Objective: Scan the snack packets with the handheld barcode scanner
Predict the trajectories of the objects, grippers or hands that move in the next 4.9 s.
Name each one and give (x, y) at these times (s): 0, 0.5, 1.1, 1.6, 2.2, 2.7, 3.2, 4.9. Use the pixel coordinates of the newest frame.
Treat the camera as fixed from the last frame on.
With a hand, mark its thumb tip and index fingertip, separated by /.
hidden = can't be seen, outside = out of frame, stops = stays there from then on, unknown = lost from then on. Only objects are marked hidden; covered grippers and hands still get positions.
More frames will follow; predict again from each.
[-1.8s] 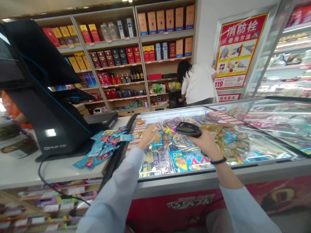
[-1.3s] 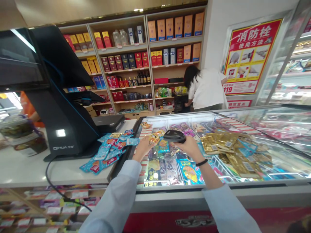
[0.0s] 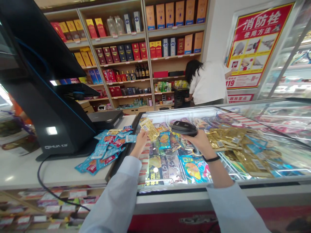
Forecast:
black handheld barcode scanner: (185, 129) (183, 130) (182, 131) (183, 130) (183, 130) (184, 129) (226, 126) (213, 128)
gold snack packet: (150, 129) (151, 132) (158, 131) (157, 131) (157, 132) (157, 131) (178, 130) hidden
left hand: (148, 131)/(151, 133) (154, 134)/(153, 131) (154, 135)/(154, 132) (154, 135)/(154, 132) (155, 135)/(154, 132) (155, 135)/(154, 133) (179, 133)/(175, 132) (152, 129)/(151, 127)
right hand: (181, 135)/(185, 139) (180, 138)/(183, 139) (180, 138)/(183, 136) (181, 137)/(184, 136) (181, 136)/(184, 133) (183, 135)/(186, 134) (223, 133)/(226, 136) (212, 135)/(215, 135)

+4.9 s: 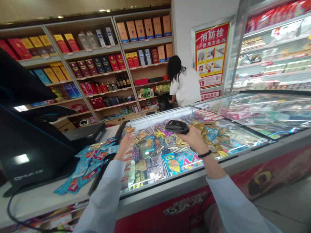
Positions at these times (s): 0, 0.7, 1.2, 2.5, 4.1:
black handheld barcode scanner: (177, 127) (155, 137) (156, 136) (160, 133) (159, 133)
left hand: (133, 137)/(133, 135) (137, 142)/(136, 138) unknown
right hand: (176, 133)/(180, 133) (154, 142)/(157, 141) (156, 140)/(159, 139) (159, 137)/(162, 137) (159, 138)/(163, 138)

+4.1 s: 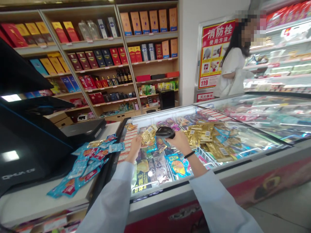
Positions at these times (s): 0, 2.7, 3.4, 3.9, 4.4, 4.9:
black handheld barcode scanner: (165, 133) (150, 145) (153, 143) (157, 139) (158, 137) (158, 137)
blue snack packet: (116, 148) (116, 147) (121, 141) (128, 134) stops
left hand: (143, 137)/(145, 136) (109, 145)/(108, 149) (117, 138)/(114, 141) (132, 138)/(128, 140) (134, 138)/(133, 136) (133, 138)/(132, 135)
right hand: (166, 138)/(169, 138) (150, 151)/(153, 150) (152, 150)/(156, 150) (155, 144)/(157, 143) stops

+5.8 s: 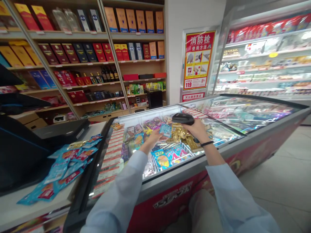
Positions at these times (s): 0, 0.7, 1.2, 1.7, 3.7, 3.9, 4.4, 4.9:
black handheld barcode scanner: (183, 119) (189, 124) (168, 124) (146, 134) stops
gold snack packet: (118, 127) (118, 127) (118, 127) (117, 127) (129, 138) (130, 137) stops
right hand: (181, 124)/(184, 127) (186, 129)/(190, 132) (165, 131)/(169, 131) (145, 140)/(147, 140) (146, 140)/(149, 137) stops

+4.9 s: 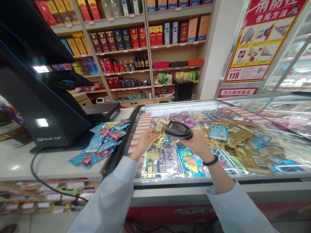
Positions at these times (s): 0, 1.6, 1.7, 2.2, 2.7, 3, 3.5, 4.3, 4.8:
black handheld barcode scanner: (178, 130) (188, 131) (196, 130) (219, 135) (216, 134) (200, 129) (179, 135) (187, 131) (180, 127)
gold snack packet: (160, 129) (163, 136) (169, 137) (200, 141) hidden hidden hidden hidden hidden
blue snack packet: hidden hidden hidden hidden hidden hidden (119, 133) (153, 127) (156, 128)
left hand: (161, 134)/(159, 134) (163, 136)/(161, 133) (172, 138)/(169, 132) (201, 144)/(199, 133) (184, 129)/(180, 120) (138, 131)/(138, 126) (122, 137)/(119, 136) (150, 127)/(152, 128) (162, 133)/(158, 128)
right hand: (179, 137)/(181, 133) (188, 139)/(190, 137) (195, 137)/(198, 136) (218, 143)/(219, 141) (214, 143)/(216, 141) (197, 137)/(202, 135) (181, 144)/(183, 141) (186, 138)/(189, 137) (179, 132)/(182, 131)

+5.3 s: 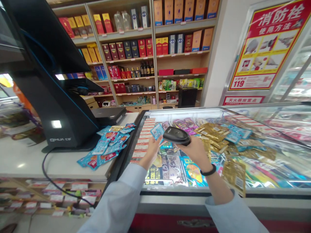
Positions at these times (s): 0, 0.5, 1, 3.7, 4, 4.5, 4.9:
black handheld barcode scanner: (176, 136) (176, 138) (177, 138) (219, 146) (215, 147) hidden hidden
blue snack packet: (157, 131) (157, 132) (157, 132) (207, 161) stops
pile of blue and red snack packets: (107, 146) (107, 146) (107, 146) (112, 144) (114, 143) (116, 141) (139, 150)
left hand: (165, 135)/(164, 134) (164, 135)/(163, 134) (164, 135)/(164, 134) (110, 135)/(107, 129) (117, 137)/(112, 130) (138, 139)/(135, 132) (139, 130)/(138, 127)
right hand: (177, 143)/(178, 141) (177, 145)/(178, 144) (177, 145)/(178, 143) (213, 153)/(222, 161) (209, 153)/(220, 163) unknown

